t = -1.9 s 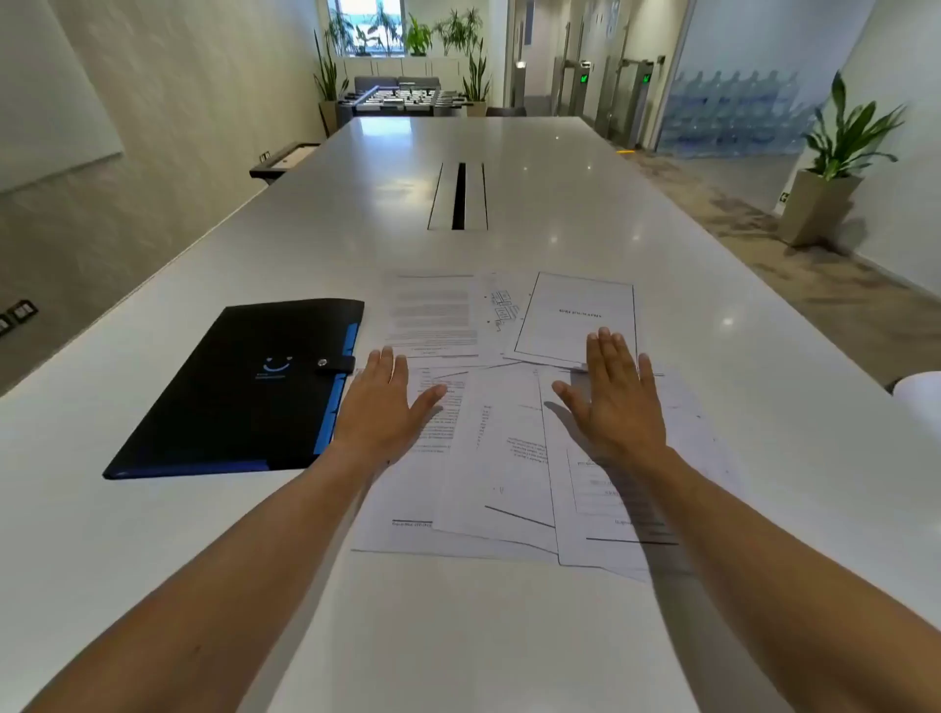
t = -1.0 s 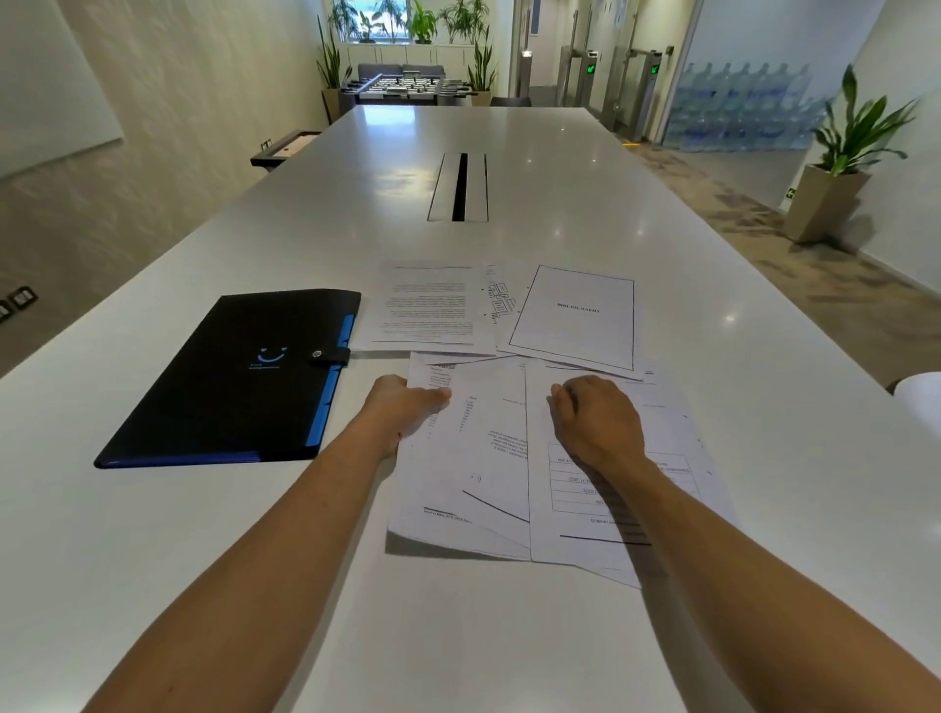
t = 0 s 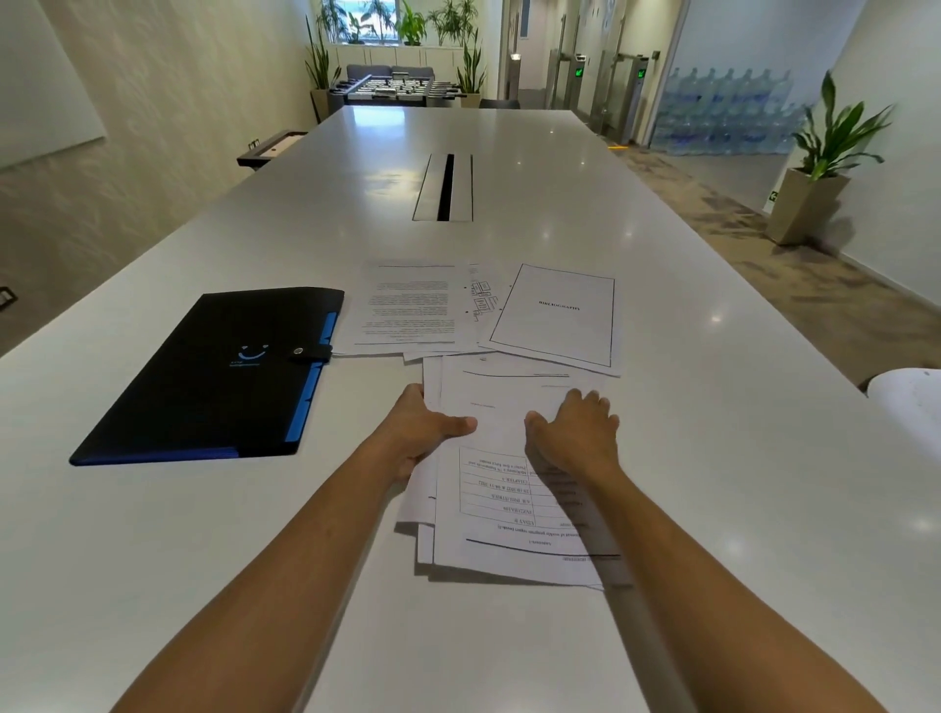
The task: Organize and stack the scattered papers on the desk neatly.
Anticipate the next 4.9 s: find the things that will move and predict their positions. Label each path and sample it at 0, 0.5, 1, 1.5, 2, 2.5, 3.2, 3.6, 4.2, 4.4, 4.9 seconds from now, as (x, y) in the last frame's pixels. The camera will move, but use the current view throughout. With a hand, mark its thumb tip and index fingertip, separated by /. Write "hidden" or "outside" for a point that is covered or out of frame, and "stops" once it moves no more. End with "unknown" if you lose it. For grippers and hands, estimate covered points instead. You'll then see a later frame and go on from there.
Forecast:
stack of white printed papers: (515, 465) (491, 445) (491, 299) (496, 300) (494, 291) (538, 314) (556, 371) (553, 372) (549, 368) (550, 368) (553, 408)
white sheet with paragraphs of text: (410, 306) (410, 306) (410, 306) (410, 306) (410, 306) (410, 306) (410, 306) (426, 285) (431, 283) (428, 234) (537, 287)
left hand: (480, 426)/(453, 400) (470, 392)/(454, 332) (436, 292)/(408, 242) (438, 304)/(403, 264) (441, 301)/(426, 281) (405, 276)/(392, 289) (421, 333)/(369, 326) (418, 337)/(363, 321) (404, 336)/(387, 326) (402, 277)/(382, 265) (503, 352)/(481, 330)
right hand: (534, 412)/(575, 396) (549, 385)/(586, 369) (568, 295)/(586, 267) (557, 319)/(583, 279) (543, 321)/(550, 294) (587, 305)/(599, 287) (610, 356)/(604, 345) (604, 357)/(598, 345) (600, 358)/(599, 342) (600, 358)/(598, 342) (616, 342)/(608, 349)

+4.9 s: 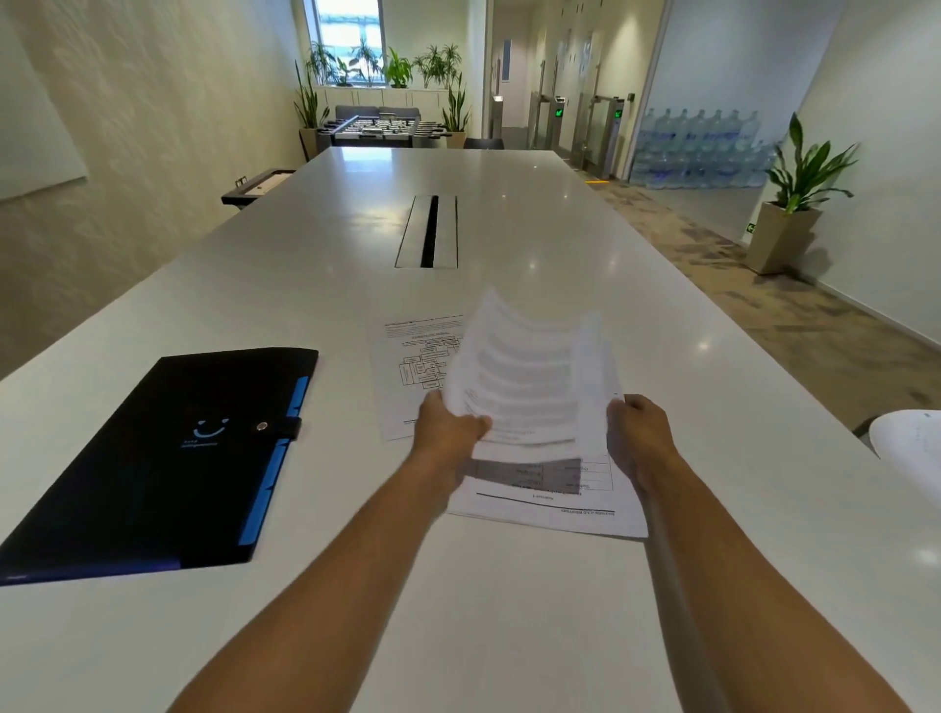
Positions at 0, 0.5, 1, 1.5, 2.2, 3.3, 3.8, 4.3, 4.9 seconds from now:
stack of white printed papers: (547, 482) (542, 464) (532, 456) (504, 455) (518, 447) (493, 448) (469, 351) (467, 366) (464, 362)
white sheet with paragraphs of text: (526, 382) (541, 408) (533, 412) (496, 412) (514, 415) hidden hidden hidden hidden
white sheet with a diagram: (421, 368) (442, 361) (441, 362) (416, 338) hidden hidden hidden hidden hidden
bordered Bibliography sheet: (528, 335) (528, 335) (528, 335) (475, 325) (396, 297) (489, 453) (459, 380) (451, 386) (450, 376)
left hand: (490, 425)/(466, 399) (438, 387)/(398, 386) (420, 388)/(388, 380) (432, 371)/(421, 382) (375, 278)/(377, 282) (418, 440)/(399, 427) (393, 337)/(363, 305) (417, 340)/(373, 299) (411, 334)/(403, 325)
right hand: (613, 409)/(605, 416) (592, 418)/(609, 406) (581, 419)/(599, 402) (545, 418)/(563, 401) (564, 423)/(581, 399) (546, 448)/(556, 426) (529, 376)/(540, 335) (526, 370)/(550, 315) (543, 364)/(540, 333)

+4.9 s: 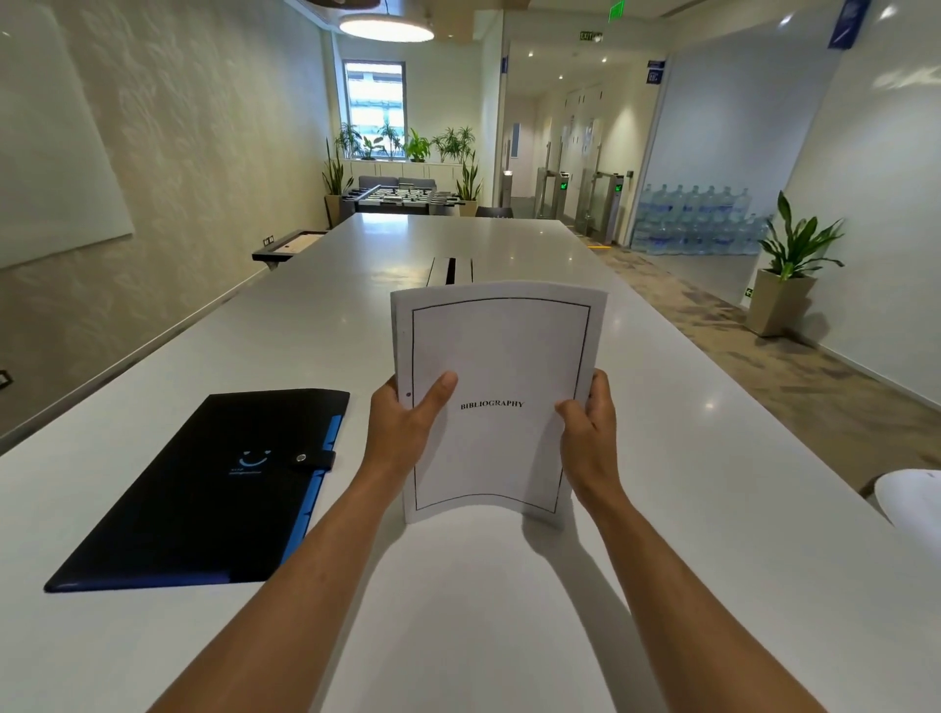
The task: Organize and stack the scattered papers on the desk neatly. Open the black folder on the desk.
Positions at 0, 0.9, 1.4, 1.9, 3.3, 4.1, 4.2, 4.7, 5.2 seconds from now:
stack of white printed papers: (493, 400) (498, 410) (497, 413) (494, 409) (478, 487) stops
bordered Bibliography sheet: (493, 404) (498, 416) (496, 419) (494, 413) (477, 476) stops
left hand: (452, 374)/(442, 367) (450, 388)/(444, 377) (445, 317)/(435, 288) (427, 370)/(400, 331) (423, 486)/(408, 473) (288, 467)/(283, 446) (285, 477)/(280, 453) (292, 483)/(283, 454) (293, 478)/(284, 454)
right hand: (560, 404)/(557, 378) (582, 335)/(587, 290) (588, 334)/(593, 286) (578, 381)/(591, 333) (546, 509)/(550, 505) (366, 464)/(369, 450) (330, 468)/(331, 460) (297, 466)/(308, 464) (306, 451)/(314, 442)

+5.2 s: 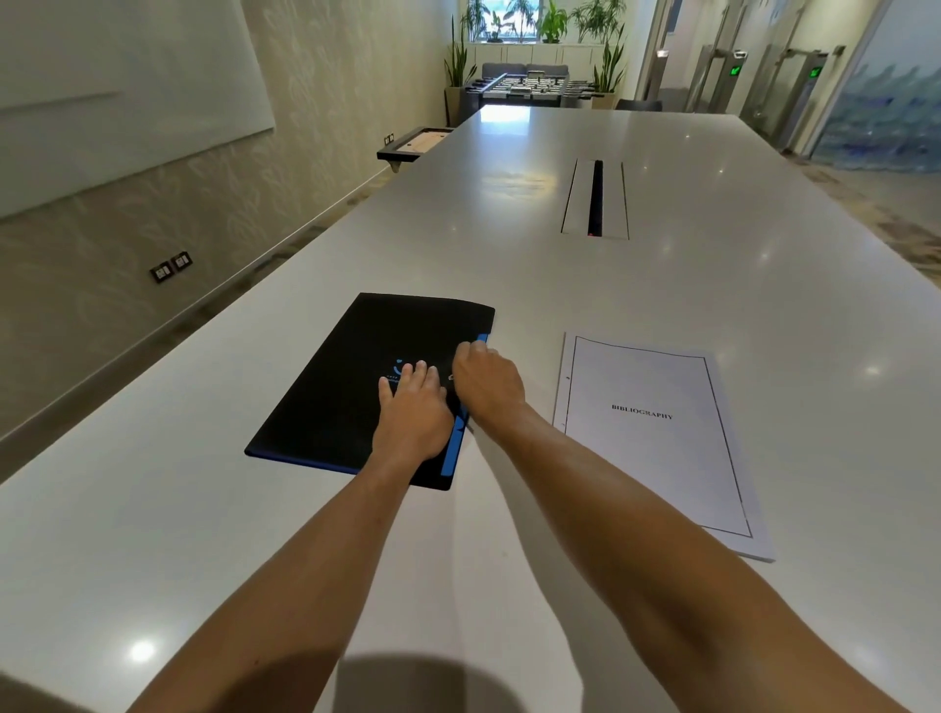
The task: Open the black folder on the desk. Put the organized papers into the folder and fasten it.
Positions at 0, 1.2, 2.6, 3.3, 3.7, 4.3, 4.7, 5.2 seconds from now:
black folder with blue tabs: (384, 385) (394, 366) (418, 380) (432, 389) (443, 389) stops
left hand: (444, 389)/(433, 362) (477, 388)/(446, 314) (481, 391)/(469, 389) (549, 432)/(489, 394) (569, 433)/(501, 403) stops
right hand: (458, 364)/(466, 355) (510, 369)/(505, 364) (524, 385)/(548, 355) (704, 433)/(728, 448) (713, 435)/(726, 441) (697, 425)/(737, 418) (702, 412)/(741, 401) (731, 437)/(734, 440)

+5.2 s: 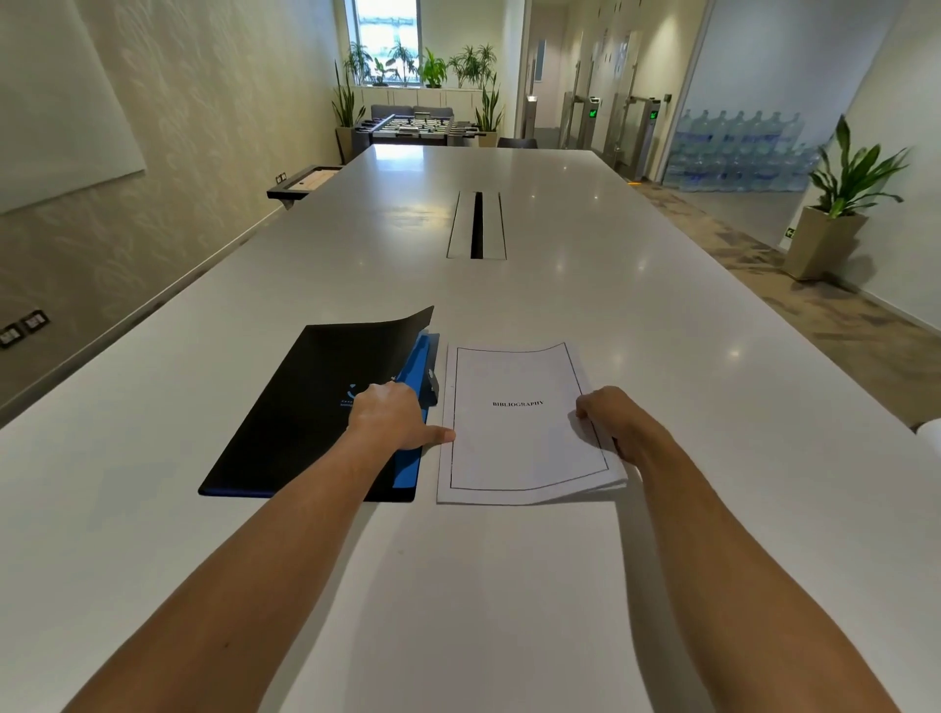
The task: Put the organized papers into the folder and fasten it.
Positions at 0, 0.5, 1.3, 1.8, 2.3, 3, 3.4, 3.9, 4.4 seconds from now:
black folder with blue tabs: (329, 407) (331, 398) (426, 405) (439, 412) (451, 424) (450, 424) (449, 423) (453, 422) (460, 419)
stack of white printed papers: (520, 418) (536, 352) (499, 385) (512, 358) hidden hidden hidden hidden hidden
bordered Bibliography sheet: (518, 409) (538, 343) (499, 385) (511, 358) hidden hidden hidden hidden hidden
left hand: (457, 432)/(396, 414) (395, 395)/(391, 395) (493, 392)/(484, 381) (518, 391)/(515, 384) (544, 431)/(505, 410) (517, 424)/(515, 397) (517, 425)/(515, 398) (480, 409)/(471, 387) (425, 410)/(387, 384)
right hand: (587, 415)/(587, 416) (607, 358)/(605, 343) (492, 395)/(510, 370) (505, 423)/(511, 399) (559, 408)/(575, 380) (521, 418)/(518, 404) (519, 424)/(519, 410) (529, 430)/(546, 409) (517, 433)/(543, 439)

